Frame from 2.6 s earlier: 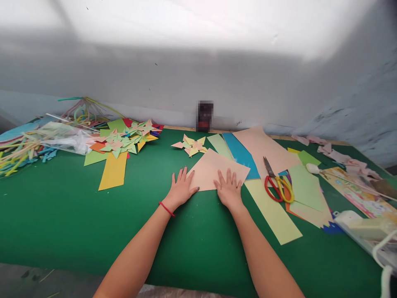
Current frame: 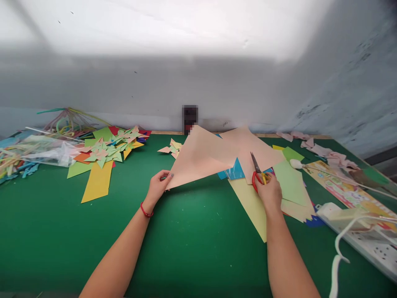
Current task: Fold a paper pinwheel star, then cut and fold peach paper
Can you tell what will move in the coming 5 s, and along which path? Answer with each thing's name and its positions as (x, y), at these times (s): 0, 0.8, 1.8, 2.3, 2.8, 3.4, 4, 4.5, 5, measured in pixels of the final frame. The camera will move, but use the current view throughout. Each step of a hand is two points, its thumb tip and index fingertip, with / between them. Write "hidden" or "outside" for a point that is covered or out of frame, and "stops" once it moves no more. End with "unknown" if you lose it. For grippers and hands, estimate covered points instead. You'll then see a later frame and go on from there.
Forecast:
folded peach paper sheet: (202, 157) (196, 154) (203, 158) (221, 165) (227, 164) (224, 164) (220, 168) (208, 172) (199, 175)
red and yellow scissors: (260, 175) (246, 179) (248, 189) stops
left hand: (174, 175)/(173, 175) (171, 173)/(171, 174) (177, 176)/(177, 176) (181, 180)/(182, 181) (183, 183)/(183, 187) (185, 186)/(182, 189) (185, 191)/(180, 192) (182, 180)/(182, 189) (181, 180)/(178, 186)
right hand: (256, 176)/(266, 173) (244, 181)/(255, 171) (210, 185)/(209, 178) (207, 183)/(207, 184) (211, 181)/(210, 181) (208, 182)/(207, 183) (204, 185)/(205, 187) (202, 191)/(201, 193) (204, 187)/(204, 192)

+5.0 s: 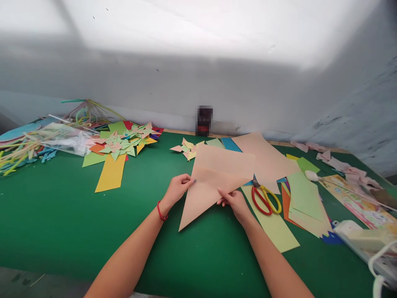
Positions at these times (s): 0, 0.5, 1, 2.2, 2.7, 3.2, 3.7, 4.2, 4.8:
folded peach paper sheet: (214, 176) (215, 177) (214, 176) (209, 187) (208, 186) (203, 188) (204, 182) stops
right hand: (218, 190)/(217, 195) (219, 188)/(218, 194) (225, 185)/(225, 190) (200, 221)/(189, 212) (193, 227)/(185, 210) (205, 202)/(205, 190) (212, 191)/(210, 187) (210, 183)/(210, 182) (212, 188)/(213, 188)

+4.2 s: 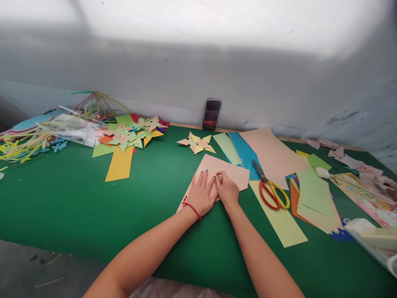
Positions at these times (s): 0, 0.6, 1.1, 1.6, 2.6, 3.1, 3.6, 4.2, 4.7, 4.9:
left hand: (217, 193)/(215, 177) (218, 194)/(214, 178) (219, 195)/(214, 178) (219, 195)/(214, 178) (218, 195)/(219, 181) (220, 195)/(220, 190) (219, 202)/(221, 194) (214, 199)/(221, 197) (213, 197)/(217, 197) (213, 198)/(217, 197)
right hand: (217, 176)/(217, 176) (219, 181)/(220, 181) (219, 181)/(220, 186) stops

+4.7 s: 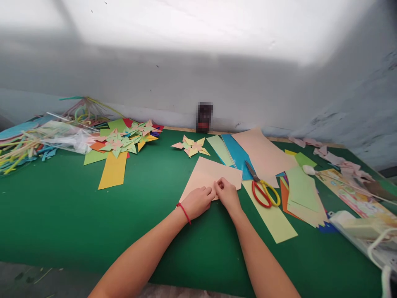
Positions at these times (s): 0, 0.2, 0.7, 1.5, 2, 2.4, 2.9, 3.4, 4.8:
folded peach paper sheet: (205, 177) (206, 177) (206, 178) (207, 178) (207, 175) (207, 176) (205, 174) (212, 173) (213, 169)
left hand: (209, 200)/(212, 199) (209, 200)/(212, 199) (209, 201)/(213, 198) (207, 199)/(209, 202) (206, 191)/(205, 192) (210, 203)/(206, 198) (208, 198)/(207, 199) (204, 184)/(201, 187) (198, 180)/(196, 178)
right hand: (216, 183)/(217, 188) (216, 183)/(217, 188) (216, 183)/(217, 188) (223, 177)/(223, 183) (224, 176)/(221, 182) (222, 180)/(222, 172) (221, 176)/(230, 169) (220, 182)/(221, 184) (218, 179)/(221, 186)

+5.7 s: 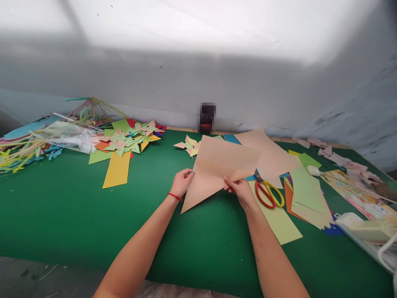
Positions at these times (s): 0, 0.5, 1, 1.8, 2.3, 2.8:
folded peach paper sheet: (216, 166) (212, 172) (210, 174) (209, 188) (218, 213) (207, 229)
left hand: (196, 173)/(196, 174) (198, 171)/(198, 173) (198, 172)/(199, 172) (197, 176)/(199, 174) (198, 182)/(203, 190) (212, 183)/(218, 181)
right hand: (224, 178)/(225, 182) (229, 174)/(229, 179) (238, 170)/(236, 175) (239, 174)/(239, 174) (235, 175)/(233, 173) (216, 184)/(218, 186)

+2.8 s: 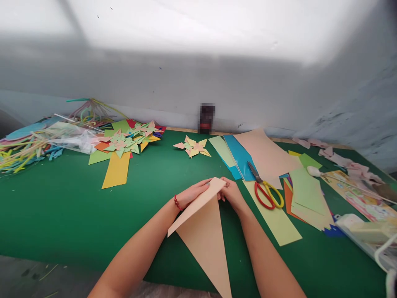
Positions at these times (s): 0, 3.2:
left hand: (211, 184)/(216, 182) (212, 184)/(205, 187)

